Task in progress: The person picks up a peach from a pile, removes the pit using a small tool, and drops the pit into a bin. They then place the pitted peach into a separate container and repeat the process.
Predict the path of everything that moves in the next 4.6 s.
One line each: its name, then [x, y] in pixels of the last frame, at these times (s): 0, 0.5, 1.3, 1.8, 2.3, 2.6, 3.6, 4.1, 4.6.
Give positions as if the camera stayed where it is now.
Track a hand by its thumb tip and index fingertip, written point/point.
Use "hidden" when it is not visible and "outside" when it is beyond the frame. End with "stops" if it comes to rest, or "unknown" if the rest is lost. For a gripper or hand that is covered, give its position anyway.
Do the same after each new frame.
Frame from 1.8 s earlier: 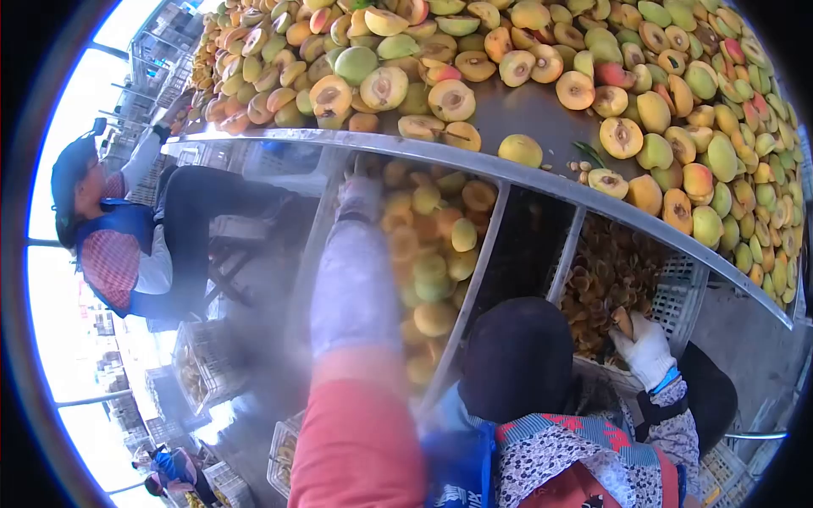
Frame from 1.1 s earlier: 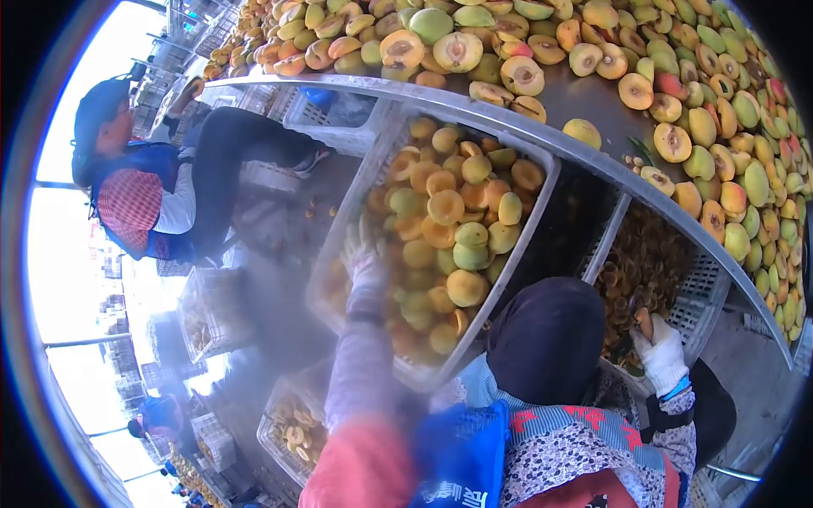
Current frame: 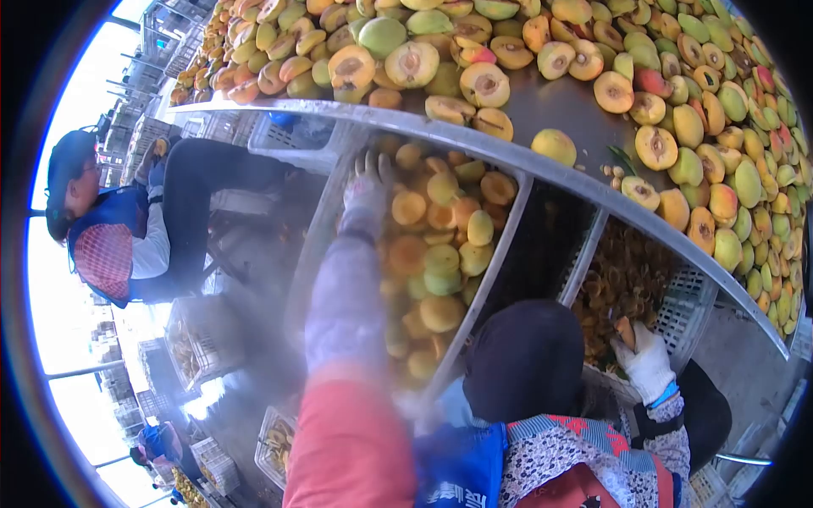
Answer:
wooden-handled pitting tool: [624, 330] [630, 336] [627, 340] [633, 340] [654, 340] [700, 323] [741, 313] [713, 307] [692, 316]
yellow peach half: [656, 146] [656, 146] [656, 146] [656, 146] [656, 146] [658, 143] [717, 214] [704, 274] [700, 295]
left hand: [389, 172]/[376, 151] [422, 220]/[410, 195] [369, 256]/[341, 239] [372, 234]/[356, 217] [396, 158]/[370, 141] [688, 168]/[668, 111] [745, 231]/[746, 211] [741, 253]/[741, 262] [743, 271]/[734, 288]
right hand: [616, 343]/[624, 334] [622, 350]/[630, 339] [619, 355]/[628, 344] [625, 356]/[635, 345] [643, 368]/[658, 352] [691, 357]/[699, 336] [732, 339]/[731, 324] [707, 334]/[699, 322] [693, 332]/[669, 328]

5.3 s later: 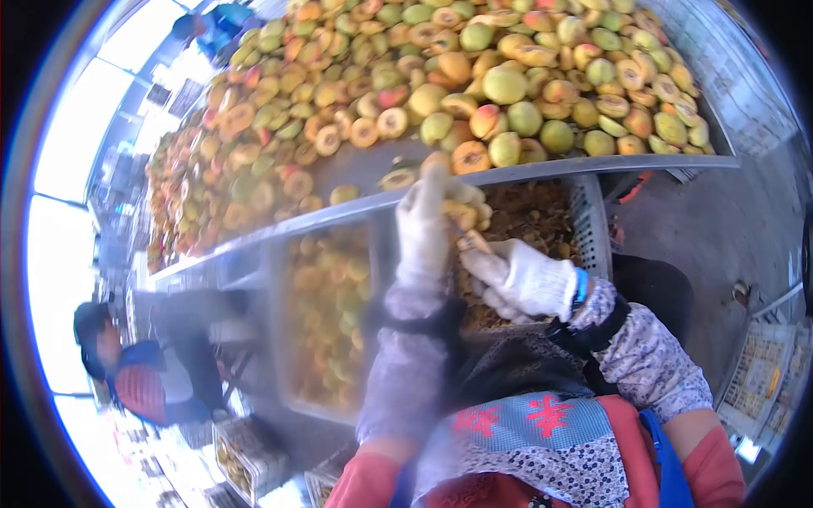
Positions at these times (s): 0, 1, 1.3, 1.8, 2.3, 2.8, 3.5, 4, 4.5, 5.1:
wooden-handled pitting tool: [471, 240] [502, 261] [495, 254] [503, 225] [486, 203] [480, 223] [481, 229] [484, 244] [475, 255] [493, 234]
green-yellow peach half: [436, 128] [436, 128] [436, 128] [426, 111] [467, 184] [464, 203] [471, 206] [472, 219] [413, 212] hidden
left hand: [432, 164]/[464, 193] [321, 311]/[311, 303] [324, 294]/[306, 287] [445, 106]/[433, 106] [436, 144]/[468, 149] [432, 164]/[464, 176] [443, 170]/[469, 179] [468, 174]/[487, 205] [373, 175]/[398, 183] [445, 148]/[430, 133]
right hand: [463, 253]/[476, 289] [504, 276]/[525, 268] [499, 270]/[518, 260] [508, 247]/[525, 236] [493, 228]/[507, 224] [474, 245]/[480, 246] [475, 247]/[475, 255] [478, 260]/[494, 296] [480, 276]/[493, 278] [495, 254]/[513, 247]

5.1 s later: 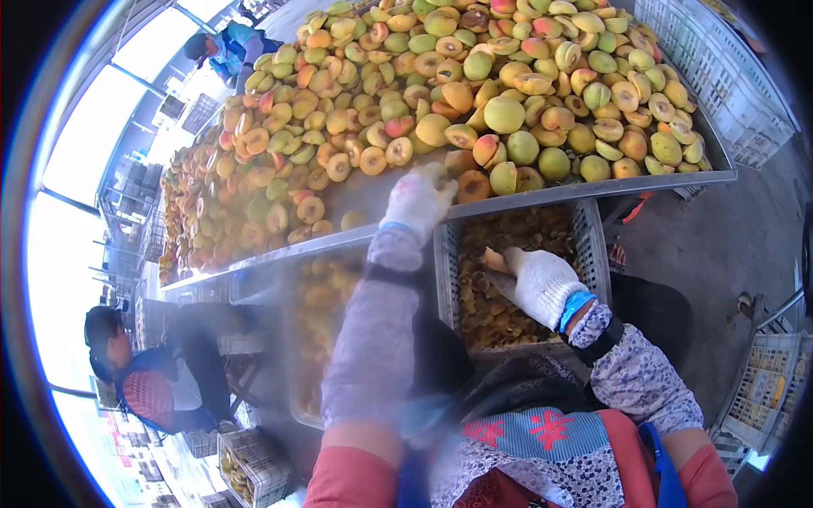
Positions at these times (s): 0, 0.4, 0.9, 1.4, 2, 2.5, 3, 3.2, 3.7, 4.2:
wooden-handled pitting tool: [492, 259] [494, 234] [486, 232] [487, 252] [484, 263] [469, 276] [508, 274] [492, 278] [497, 260] [509, 225]
orange peach half: [441, 189] [414, 172] [465, 215] [470, 230] [466, 242] [446, 245] [317, 270] hidden hidden hidden
left hand: [447, 178]/[434, 163] [432, 155]/[429, 151] [436, 177]/[474, 182] [470, 199]/[486, 200] [435, 189]/[483, 214] [402, 198]/[439, 222] [296, 239]/[302, 231] [336, 204]/[330, 204] [462, 167]/[452, 150] [465, 172]/[449, 151]
right hand: [493, 278]/[511, 271] [499, 257]/[514, 252] [490, 254]/[506, 249] [486, 268]/[497, 268] [481, 277]/[496, 312] [468, 296]/[470, 290] [512, 294]/[514, 284] [495, 294]/[515, 286] [499, 279]/[518, 269] [510, 244]/[526, 241]

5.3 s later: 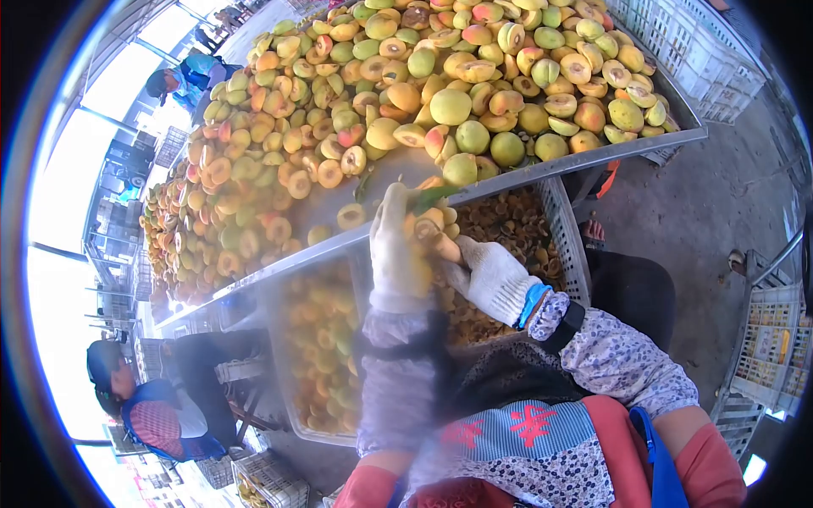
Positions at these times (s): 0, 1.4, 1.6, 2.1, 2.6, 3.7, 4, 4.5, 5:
wooden-handled pitting tool: [442, 245] [451, 256] [450, 248] [435, 260] [440, 263] [440, 272] [453, 282] [477, 222] [462, 214]
yellow-orange peach half: [428, 229] [432, 236] [440, 225] [419, 241] [423, 249] [428, 247] [351, 259] hidden hidden
deep orange peach half: [431, 185] [431, 185] [431, 185] [431, 185] [431, 185] [431, 185] [431, 185] [424, 172] [414, 191]
left hand: [398, 191]/[426, 196] [410, 198]/[443, 204] [398, 195]/[424, 186] [384, 210]/[414, 204] [401, 206]/[433, 219] [398, 202]/[434, 208] [293, 237]/[311, 231] [438, 172]/[415, 168] [423, 178]/[413, 170]
right hand: [443, 262]/[453, 262] [447, 268]/[459, 273] [439, 264]/[447, 288] [432, 278]/[442, 305] [440, 280]/[454, 317] [434, 280]/[452, 312] [462, 294]/[480, 288] [479, 238]/[490, 237] [470, 228]/[472, 236]

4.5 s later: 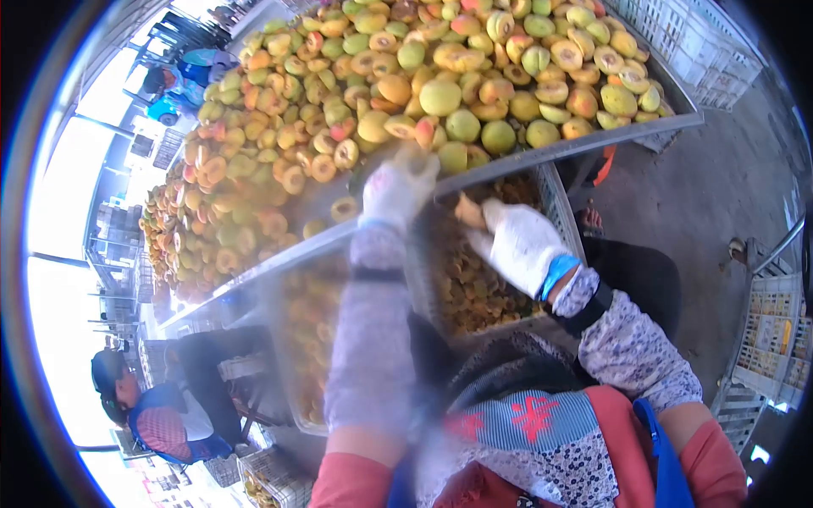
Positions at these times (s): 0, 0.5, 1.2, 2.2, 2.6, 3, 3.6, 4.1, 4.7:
wooden-handled pitting tool: [467, 211] [452, 202] [413, 229] [419, 256] [415, 265] [429, 264] [446, 241] [437, 208] [428, 222]
deep orange peach half: [414, 163] [403, 182] [379, 220] [392, 236] [385, 239] [392, 228] hidden hidden hidden
large yellow peach half: [373, 126] [373, 126] [373, 126] [373, 126] [373, 126] [373, 126] [372, 122] [358, 158] [405, 205]
left hand: [428, 162]/[405, 159] [412, 168]/[403, 161] [351, 194]/[377, 187] [364, 196]/[396, 197] [345, 202]/[381, 200] [349, 188]/[369, 186] [378, 139]/[366, 107] [338, 132]/[363, 142] [376, 185]/[395, 170]
right hand: [469, 226]/[482, 225] [460, 216]/[463, 224] [415, 249]/[433, 250] [413, 271]/[433, 301] [408, 282]/[423, 293] [430, 282]/[439, 294] [450, 256]/[470, 249] [439, 232]/[454, 225] [429, 244]/[444, 246]

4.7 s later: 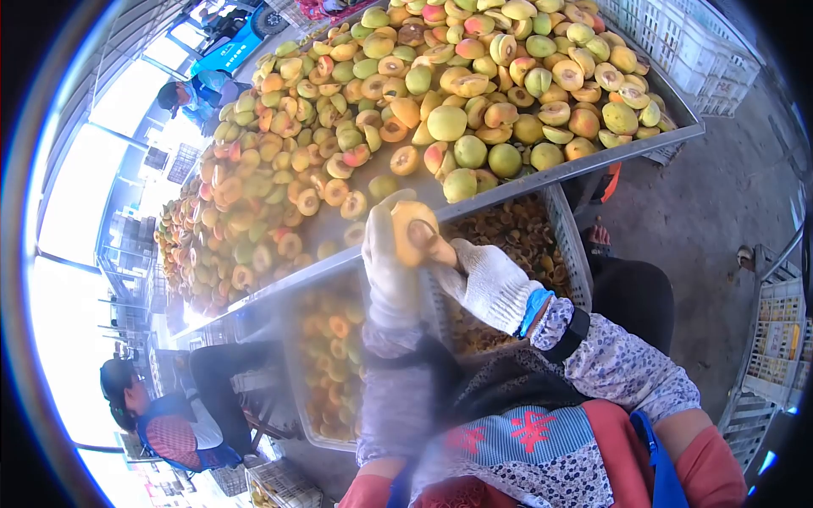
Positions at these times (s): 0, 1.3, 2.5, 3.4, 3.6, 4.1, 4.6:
wooden-handled pitting tool: [436, 246] [448, 245] [437, 274] [430, 289] [429, 287] [416, 289] [440, 306]
large yellow peach half: [413, 231] [421, 232] [418, 264] [411, 268] [413, 269] [408, 270] [384, 269]
left hand: [386, 213]/[404, 197] [383, 208]/[418, 199] [387, 231]/[409, 232] [386, 225]/[419, 242] [385, 225]/[419, 241] [375, 231]/[410, 238] [348, 239]/[373, 238]
right hand: [437, 267]/[451, 268] [450, 266]/[467, 264] [432, 291]/[438, 285] [424, 305]/[439, 334] [426, 295]/[449, 328] [421, 295]/[435, 330] [448, 309]/[450, 293]

